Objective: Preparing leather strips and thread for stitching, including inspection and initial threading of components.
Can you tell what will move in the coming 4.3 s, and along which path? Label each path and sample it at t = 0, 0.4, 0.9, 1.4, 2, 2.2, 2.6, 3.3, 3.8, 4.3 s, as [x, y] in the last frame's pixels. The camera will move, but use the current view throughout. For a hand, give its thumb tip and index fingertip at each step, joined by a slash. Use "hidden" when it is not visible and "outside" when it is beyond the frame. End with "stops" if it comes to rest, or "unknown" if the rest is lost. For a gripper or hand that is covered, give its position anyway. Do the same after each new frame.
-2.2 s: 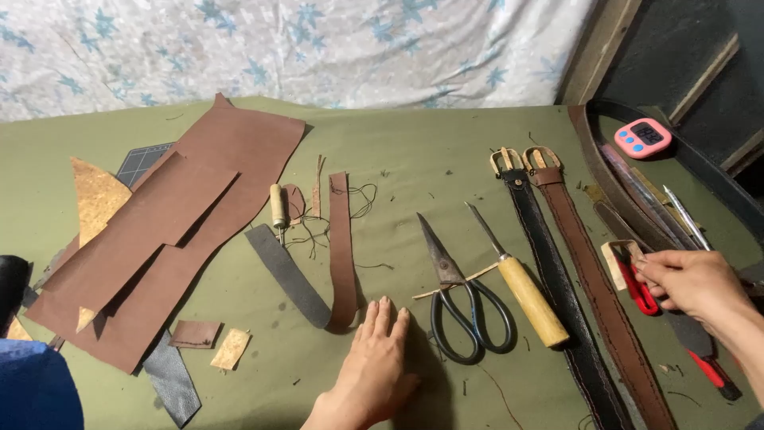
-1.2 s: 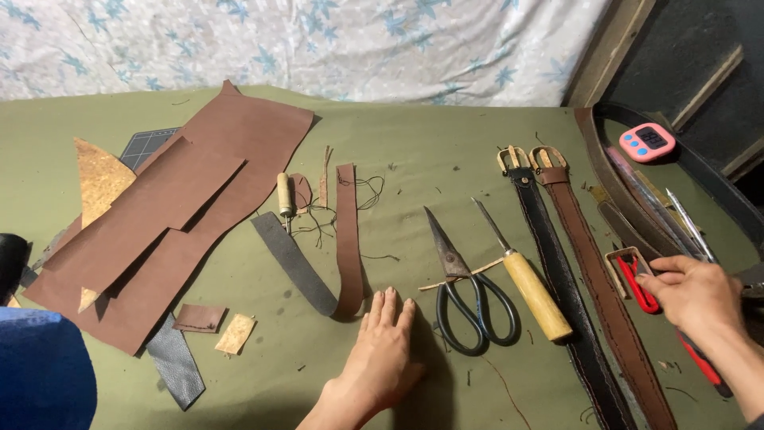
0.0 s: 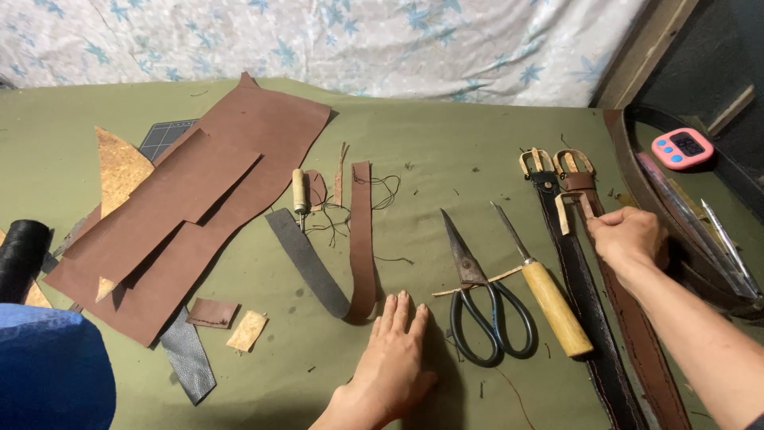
small tan U-shaped leather strip: [571, 205] [555, 204] [512, 194] [513, 195] [502, 167] stops
long brown leather strap with grey back: [363, 277] [363, 277] [363, 277] [363, 277] [360, 241] [362, 251] stops
left hand: [432, 378]/[422, 305] [432, 375]/[423, 304] [435, 377]/[424, 304] [436, 375]/[424, 303] [374, 290]/[376, 283] [368, 280]/[352, 261] [415, 333]/[379, 275] stops
right hand: [593, 228]/[595, 227] [573, 224]/[578, 224] [535, 208]/[537, 209] [535, 204]/[544, 218] [452, 315]/[458, 327] [445, 318]/[455, 324] [534, 205]/[535, 211] [520, 173]/[526, 176] [522, 173]/[530, 175] [472, 236]/[480, 254]

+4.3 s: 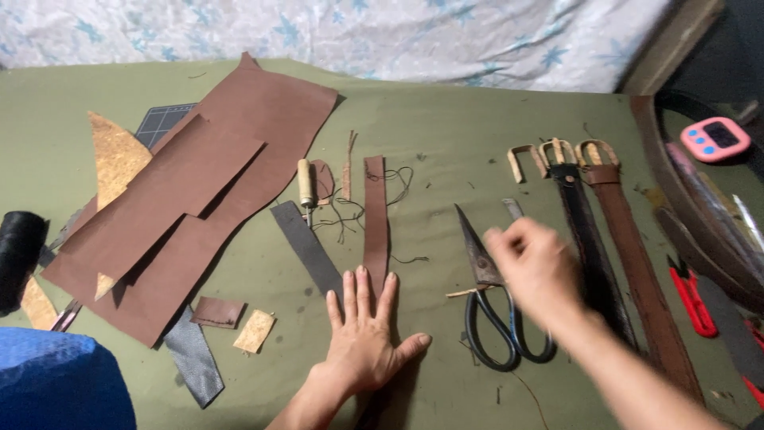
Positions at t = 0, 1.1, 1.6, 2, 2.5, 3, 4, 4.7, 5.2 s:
long brown leather strap with grey back: [376, 256] [356, 255] [367, 268] [367, 310] stops
small oval brown leather piece: [322, 179] [322, 179] [322, 179] [322, 179] [322, 179] [316, 179] [316, 135] [427, 206] [404, 212]
wooden-handled awl: [306, 186] [306, 186] [306, 186] [306, 186] [306, 186] [289, 237] hidden [311, 208] [311, 208]
left hand: [428, 335]/[390, 275] [346, 267]/[348, 271] [362, 285]/[349, 232] [280, 317]/[252, 287] [328, 205]/[326, 199] [313, 182]/[309, 177] [315, 167]/[327, 158] [410, 241]/[431, 234] [395, 216]/[418, 214]
right hand: [492, 235]/[499, 255] [454, 318]/[470, 295] [456, 323]/[471, 295] [456, 321]/[470, 295] [455, 323]/[468, 295] [452, 324]/[465, 295] [454, 324]/[468, 293] [439, 201]/[439, 175] [441, 217]/[404, 205]

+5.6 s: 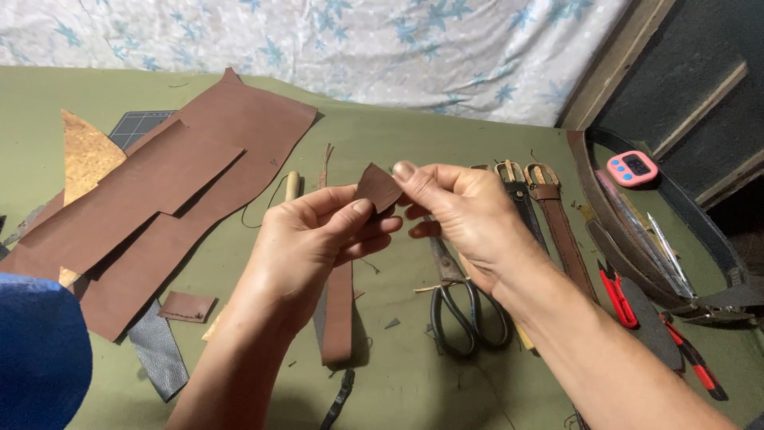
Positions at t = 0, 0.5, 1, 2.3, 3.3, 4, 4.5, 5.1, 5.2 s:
small oval brown leather piece: [378, 190] [380, 197] [399, 223] [385, 255] [361, 257] [234, 253] stops
elongated oval leather piece with grey back: [651, 322] [651, 322] [651, 322] [651, 322] [651, 315] [537, 200] [401, 208] [386, 204] [377, 210]
left hand: [368, 203]/[382, 193] [368, 216]/[371, 203] [391, 234]/[400, 237] [380, 267]/[380, 285] [341, 261]/[349, 271] [316, 246]/[317, 230] [386, 200]/[388, 211] [374, 216]/[348, 198] [404, 224]/[380, 212]
right hand: [399, 170]/[396, 195] [392, 184]/[394, 191] [394, 212]/[400, 218] [382, 262]/[382, 269] [650, 332]/[662, 328] [540, 220]/[550, 204] [409, 226]/[413, 208] [410, 253]/[416, 253] [402, 256]/[417, 257]

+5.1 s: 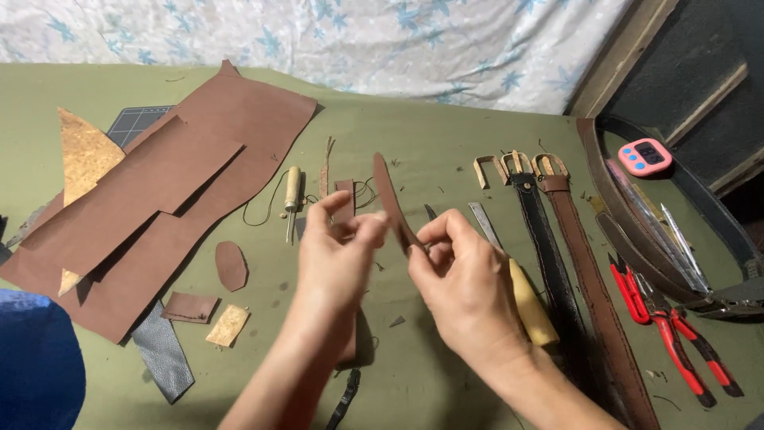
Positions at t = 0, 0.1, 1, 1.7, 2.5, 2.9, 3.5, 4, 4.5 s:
long brown leather strap with grey back: [345, 201] [345, 201] [345, 201] [345, 201] [349, 275] [357, 279] [381, 253] [419, 117] [408, 244]
elongated oval leather piece with grey back: [392, 203] [383, 210] [419, 224] [430, 232] [447, 237] [393, 201] [431, 176] [423, 169] [415, 162]
left hand: [379, 216]/[352, 195] [411, 224]/[386, 210] [403, 226]/[417, 217] [394, 226]/[364, 216] [362, 231]/[363, 192] [392, 242]/[400, 216] [385, 215]/[399, 200] [357, 245]/[364, 243] [355, 99]/[371, 95]
right hand: [417, 252]/[423, 253] [408, 256]/[424, 257] [418, 223]/[412, 201] [442, 219]/[437, 219] [445, 221]/[437, 233] [400, 165]/[391, 184] [423, 152]/[436, 161] outside [421, 118]/[439, 128]

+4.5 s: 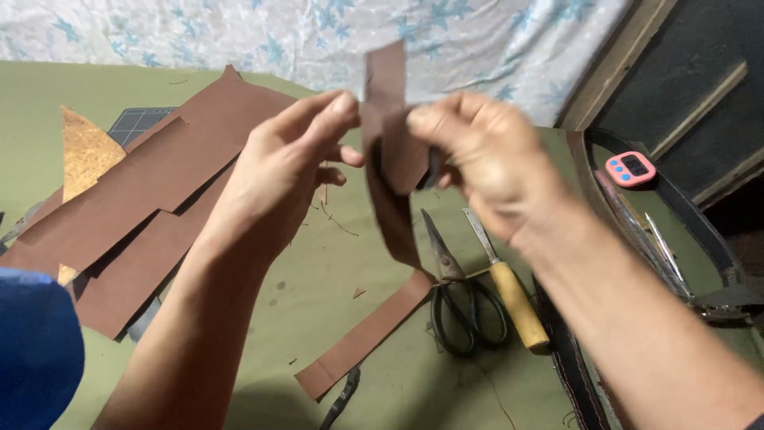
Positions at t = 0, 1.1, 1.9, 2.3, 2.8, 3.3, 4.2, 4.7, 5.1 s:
long brown leather strap with grey back: [400, 239] [399, 228] [388, 234] [397, 231] [396, 235] [401, 238] [402, 240] [400, 244] [411, 258]
elongated oval leather piece with grey back: [406, 153] [390, 138] [389, 143] [397, 143] [399, 139] [400, 141] [407, 143] [409, 165] [413, 170]
left hand: [352, 100]/[366, 99] [398, 137]/[399, 154] [386, 140]/[385, 151] [374, 133]/[380, 132] [392, 163]/[389, 175] [390, 165]/[388, 177] [395, 180]/[396, 190] [398, 194]/[398, 207] [406, 198]/[408, 199]
right hand: [413, 122]/[430, 132] [405, 120]/[406, 123] [403, 126]/[407, 127] [408, 128]/[408, 123] [408, 136]/[409, 133] [397, 156]/[407, 168] [406, 160]/[409, 176] [415, 135]/[414, 139] [418, 141]/[419, 161]

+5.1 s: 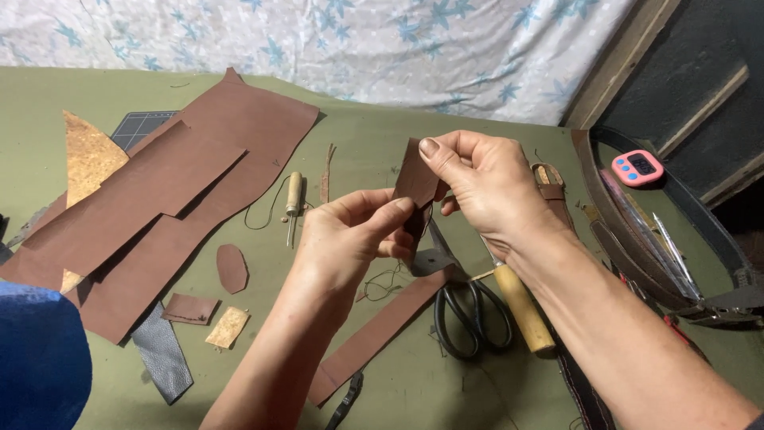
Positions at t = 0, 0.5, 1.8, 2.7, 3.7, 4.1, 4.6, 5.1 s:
long brown leather strap with grey back: [415, 265] [418, 262] [409, 275] [407, 280] [409, 280] stops
elongated oval leather piece with grey back: [417, 173] [417, 176] [606, 230] [499, 175] [467, 167] [468, 165] [456, 161] [456, 161]
left hand: [409, 202]/[412, 203] [415, 205]/[411, 208] [374, 221]/[374, 234] [359, 278]/[360, 290] [362, 313]/[369, 309] stops
right hand: [421, 144]/[422, 164] [425, 147]/[422, 167] [679, 211]/[585, 217] [507, 186]/[511, 174] [493, 162]/[490, 153] [506, 159]/[485, 156] [474, 194]/[466, 184] [454, 182]/[456, 163]

